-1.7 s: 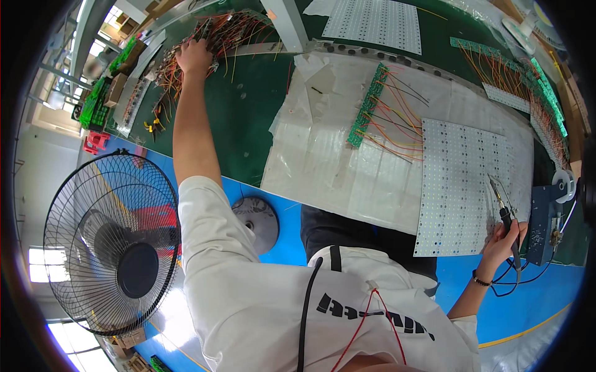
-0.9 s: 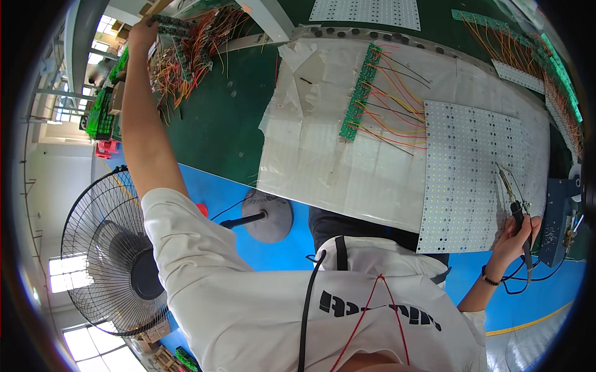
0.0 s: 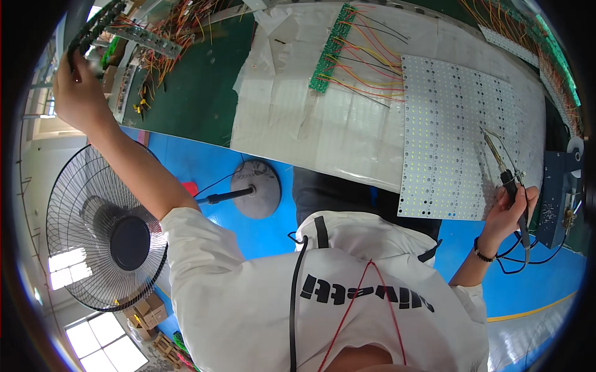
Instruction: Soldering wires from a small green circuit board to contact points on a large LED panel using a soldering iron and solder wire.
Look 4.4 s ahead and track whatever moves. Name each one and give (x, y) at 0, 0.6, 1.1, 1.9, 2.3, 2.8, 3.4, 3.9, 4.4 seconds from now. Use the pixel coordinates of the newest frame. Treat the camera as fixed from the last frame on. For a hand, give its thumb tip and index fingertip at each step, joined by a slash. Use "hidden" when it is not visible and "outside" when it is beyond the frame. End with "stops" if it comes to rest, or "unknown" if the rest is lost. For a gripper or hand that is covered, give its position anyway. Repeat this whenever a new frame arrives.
soldering iron with solder feed tube: (508, 181) (508, 182) (506, 180) (506, 182) (504, 184) (503, 185) (504, 183) (507, 182) (531, 163)
green circuit strip with wires: (96, 26) (112, 27) (275, 75) (286, 63) (203, 19) (232, 69) (331, 146) (329, 152) (329, 152)
green circuit strip with wires: (144, 39) (196, 53) (247, 73) (257, 91) stops
left hand: (80, 52)/(72, 51) (106, 49)/(101, 39) (244, 114)/(244, 99) (283, 83)/(279, 81) (182, 41)/(176, 39) (221, 58)/(219, 48) (324, 134)/(324, 119) (374, 104)/(385, 97) (387, 102)/(394, 95)
right hand: (522, 187)/(521, 198) (520, 188)/(519, 197) (519, 187)/(519, 196) (520, 190)/(520, 199) (517, 192)/(518, 202) (518, 190)/(518, 202) (518, 190)/(519, 199) (520, 189)/(521, 199) (547, 166)/(544, 180)

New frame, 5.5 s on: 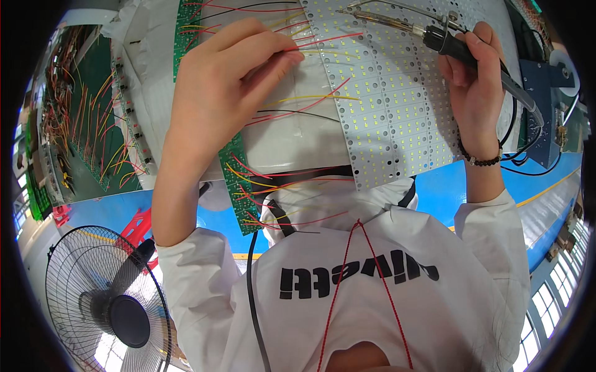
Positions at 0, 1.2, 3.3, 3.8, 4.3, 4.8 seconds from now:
soldering iron with solder feed tube: (443, 42) (423, 52) (423, 52) (427, 48) (420, 52) (430, 46)
left hand: (291, 57)/(288, 47) (271, 51)/(258, 42) unknown
right hand: (470, 36)/(477, 54) (450, 42)/(466, 64) (449, 43)/(463, 63) (456, 39)/(466, 61) (445, 43)/(461, 61) (455, 37)/(465, 56)

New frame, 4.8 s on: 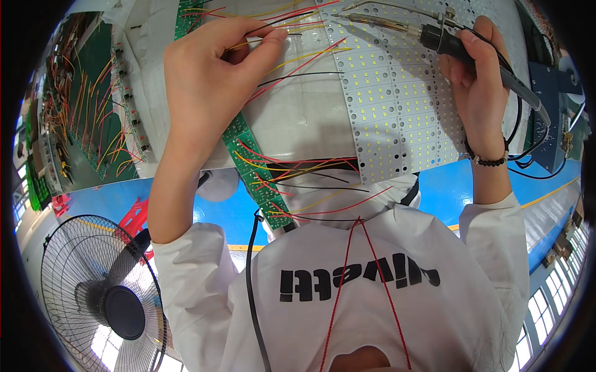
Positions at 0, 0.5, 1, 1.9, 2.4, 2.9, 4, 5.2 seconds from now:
soldering iron with solder feed tube: (441, 40) (437, 40) (436, 45) (434, 50) (431, 52) (431, 52) (430, 52) (438, 42)
left hand: (278, 38)/(264, 30) (288, 44)/(290, 34) (285, 50)/(277, 42) (282, 49)/(277, 43) (282, 49)/(276, 45) (280, 49)/(274, 46) (280, 49)/(274, 45) (271, 79)/(274, 57)
right hand: (467, 33)/(476, 52) (464, 35)/(472, 56) (463, 37)/(471, 57) (462, 37)/(475, 56) (457, 40)/(475, 59) (458, 42)/(474, 58) (455, 43)/(470, 62) (470, 33)/(479, 51)

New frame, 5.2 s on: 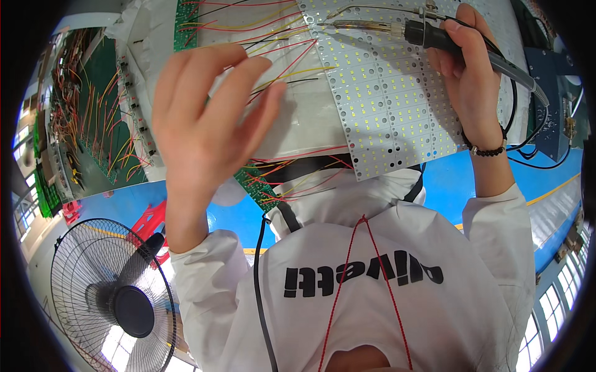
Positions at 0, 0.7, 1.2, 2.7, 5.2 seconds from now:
soldering iron with solder feed tube: (425, 34) (423, 31) (426, 40) (417, 44) (414, 47)
green circuit strip with wires: (247, 175) (242, 171) (239, 164) stops
left hand: (263, 85)/(261, 64) (282, 72)/(278, 65) (279, 64)/(275, 57) (278, 60)/(273, 59) unknown
right hand: (455, 21)/(467, 39) (454, 19)/(469, 40) (453, 26)/(471, 45) (443, 28)/(464, 49) (439, 33)/(462, 50)

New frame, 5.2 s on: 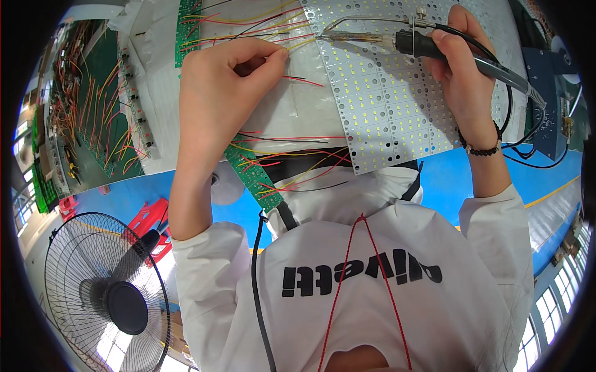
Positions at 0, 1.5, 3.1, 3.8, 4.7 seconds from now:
soldering iron with solder feed tube: (414, 44) (437, 55) (424, 64) (427, 61) (434, 57)
right hand: (439, 30)/(461, 47) (462, 42)/(474, 63) (448, 54)/(464, 65) (454, 51)/(468, 67) (461, 48)/(471, 66)

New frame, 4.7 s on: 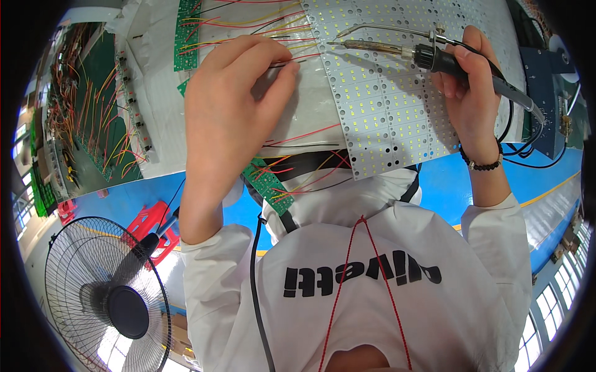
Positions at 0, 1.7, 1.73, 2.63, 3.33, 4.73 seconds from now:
soldering iron with solder feed tube: (434, 59) hidden outside (436, 15) (426, 17) (427, 15)
left hand: (287, 70)/(281, 62) outside outside (298, 24)/(290, 14) (303, 22)/(294, 16) (294, 22)/(297, 9)

